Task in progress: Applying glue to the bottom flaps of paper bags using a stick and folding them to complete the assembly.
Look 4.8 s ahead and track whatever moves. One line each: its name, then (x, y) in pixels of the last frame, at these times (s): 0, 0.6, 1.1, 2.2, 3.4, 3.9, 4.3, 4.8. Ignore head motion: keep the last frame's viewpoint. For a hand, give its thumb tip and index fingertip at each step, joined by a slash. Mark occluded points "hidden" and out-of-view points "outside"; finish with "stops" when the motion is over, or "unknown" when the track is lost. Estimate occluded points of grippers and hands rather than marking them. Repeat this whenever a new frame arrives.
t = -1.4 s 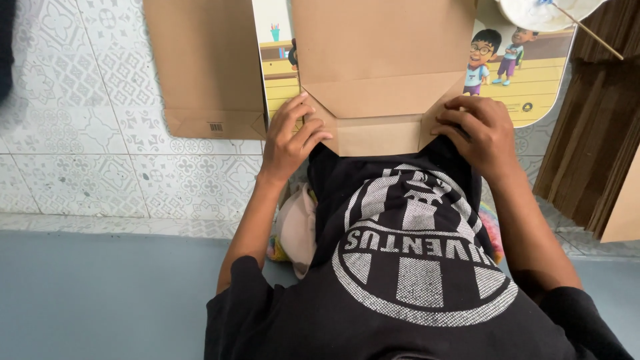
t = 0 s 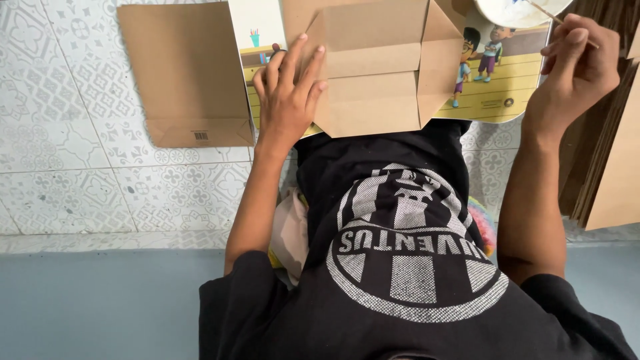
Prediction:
wooden glue stick with blue tip: (555, 19) (529, 7) (590, 6) (397, 120) (406, 101) (423, 93) (438, 84) (409, 107)
left hand: (325, 81)/(321, 47) (316, 61)/(315, 35) (312, 64)/(318, 30) (339, 47)/(319, 16) (348, 60)/(294, 24) stops
right hand: (580, 30)/(567, 21) (552, 11)/(539, 14) outside/(625, 20) (431, 133)/(431, 132) (428, 122)/(425, 119) (441, 120)/(435, 115) (460, 106)/(458, 102) (418, 131)/(417, 128)

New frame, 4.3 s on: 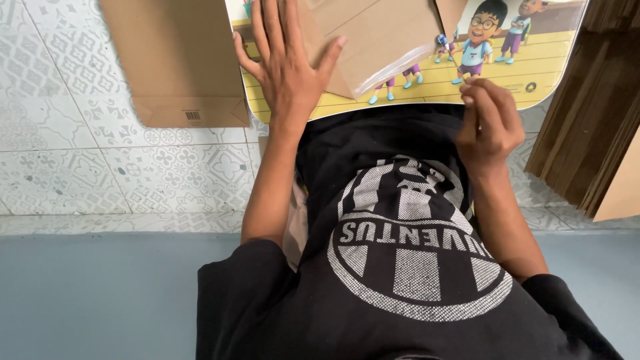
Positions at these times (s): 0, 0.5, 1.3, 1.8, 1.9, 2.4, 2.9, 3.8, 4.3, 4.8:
brown paper bag: (372, 30) (372, 31) (369, 28) (367, 24) (360, 29) (352, 29) (355, 32) (360, 40) stops
wooden glue stick with blue tip: (459, 73) (418, 98) (412, 97) (585, 8) outside outside outside (472, 28) (464, 8) (466, 10)
left hand: (346, 37)/outside (345, 37)/outside (345, 37)/outside (344, 55)/outside (339, 62)/(292, 3) (345, 56)/outside (400, 61)/outside (394, 67)/outside stops
right hand: (470, 91)/(468, 87) (423, 119)/(422, 115) (418, 115)/(416, 112) (614, 37)/(601, 24) (618, 9)/(601, 9) (629, 4)/(610, 2) outside (488, 35)/(484, 34) (480, 8)/(475, 12) (479, 9)/(472, 14)

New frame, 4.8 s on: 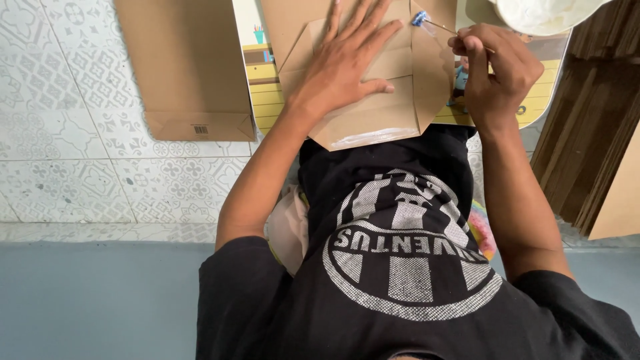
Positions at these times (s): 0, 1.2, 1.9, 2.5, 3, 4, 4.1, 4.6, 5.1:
wooden glue stick with blue tip: (454, 33) (452, 45) (476, 51) (470, 53) (524, 28) (584, 6) (533, 18) (331, 64) (320, 79)
left hand: (393, 87)/(400, 22) (392, 87)/(399, 21) (390, 87)/(397, 20) (393, 88)/(398, 21) (381, 81)/(398, 33) (287, 87)/(280, 64) (297, 91)/(276, 64) (315, 81)/(292, 58) (319, 84)/(292, 60)
right hand: (466, 33)/(460, 37) (471, 52)/(462, 53) (504, 57)/(493, 58) (494, 57)/(484, 58) (563, 47)/(552, 39) (623, 32)/(610, 17) (576, 46)/(571, 27) (347, 72)/(337, 69) (327, 86)/(324, 81)

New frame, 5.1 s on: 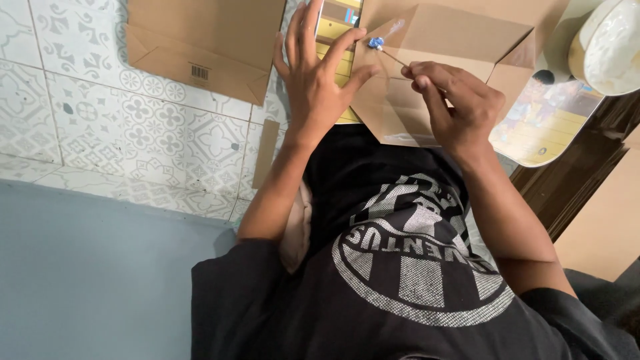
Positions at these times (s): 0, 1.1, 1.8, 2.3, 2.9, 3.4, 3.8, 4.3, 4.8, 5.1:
brown paper bag: (448, 54) (449, 50) (451, 49) (449, 51) (454, 47) (453, 45) (449, 46) (455, 68) (445, 65) (450, 60)
wooden glue stick with blue tip: (405, 65) (421, 41) (392, 60) (393, 64) (420, 34) (631, 40) (594, 58) stops
left hand: (386, 70)/(364, 34) (383, 70)/(361, 35) (387, 68)/(355, 35) (384, 70)/(354, 33) (383, 68)/(355, 34) (376, 61)/(365, 22) (370, 59)/(369, 26) (371, 69)/(371, 34) stops
right hand: (416, 75)/(416, 69) (442, 47)/(443, 41) (417, 73)/(413, 64) (424, 80)/(416, 71) (461, 44)/(456, 40) outside outside/(633, 109) (514, 105)/(551, 69) (504, 97)/(524, 72) (493, 90)/(505, 88)

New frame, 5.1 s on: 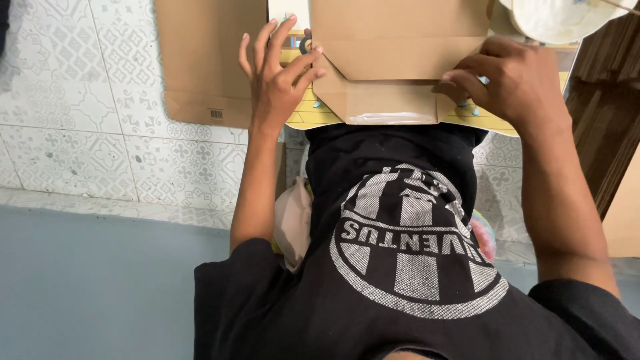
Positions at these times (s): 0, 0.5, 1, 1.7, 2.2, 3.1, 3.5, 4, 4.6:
brown paper bag: (398, 50) (395, 31) (395, 49) (393, 49) (395, 51) (313, 33) (315, 39) (318, 43) (317, 54)
wooden glue stick with blue tip: (620, 7) (620, 7) hidden hidden hidden hidden hidden (591, 40) (481, 44)
left hand: (328, 71)/(321, 53) (318, 62)/(315, 47) (321, 63)/(316, 50) (321, 63)/(318, 43) (343, 87)/(349, 67) (348, 110)/(344, 77) (369, 111)/(367, 78) (410, 21)/outside (411, 61)/(424, 28)
right hand: (449, 69)/(462, 65) outside/(319, 33) (358, 17)/(383, 43) (443, 26)/(467, 58) (632, 44)/(608, 44) (635, 25)/(610, 41) outside outside/(613, 51) (509, 50)/(494, 50)

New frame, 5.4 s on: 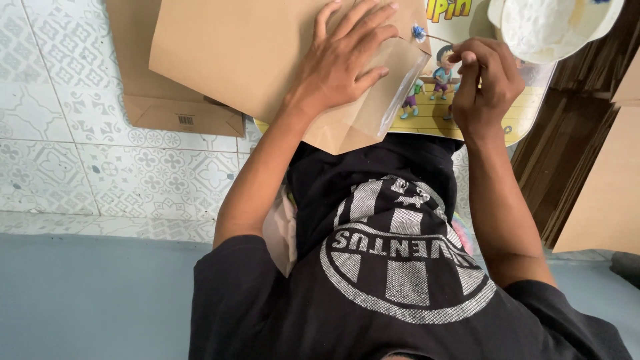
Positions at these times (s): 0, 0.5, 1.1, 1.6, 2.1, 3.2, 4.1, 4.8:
wooden glue stick with blue tip: (452, 44) (438, 62) (438, 55) (446, 67) (448, 88) (417, 142) (436, 103) (437, 104)
right hand: (470, 46)/(459, 50) (441, 75)/(439, 71) (444, 66)/(439, 64) (455, 76)/(452, 77) (459, 99)/(452, 103) (432, 150)/(429, 152) (463, 109)/(453, 114) (458, 111)/(456, 113)

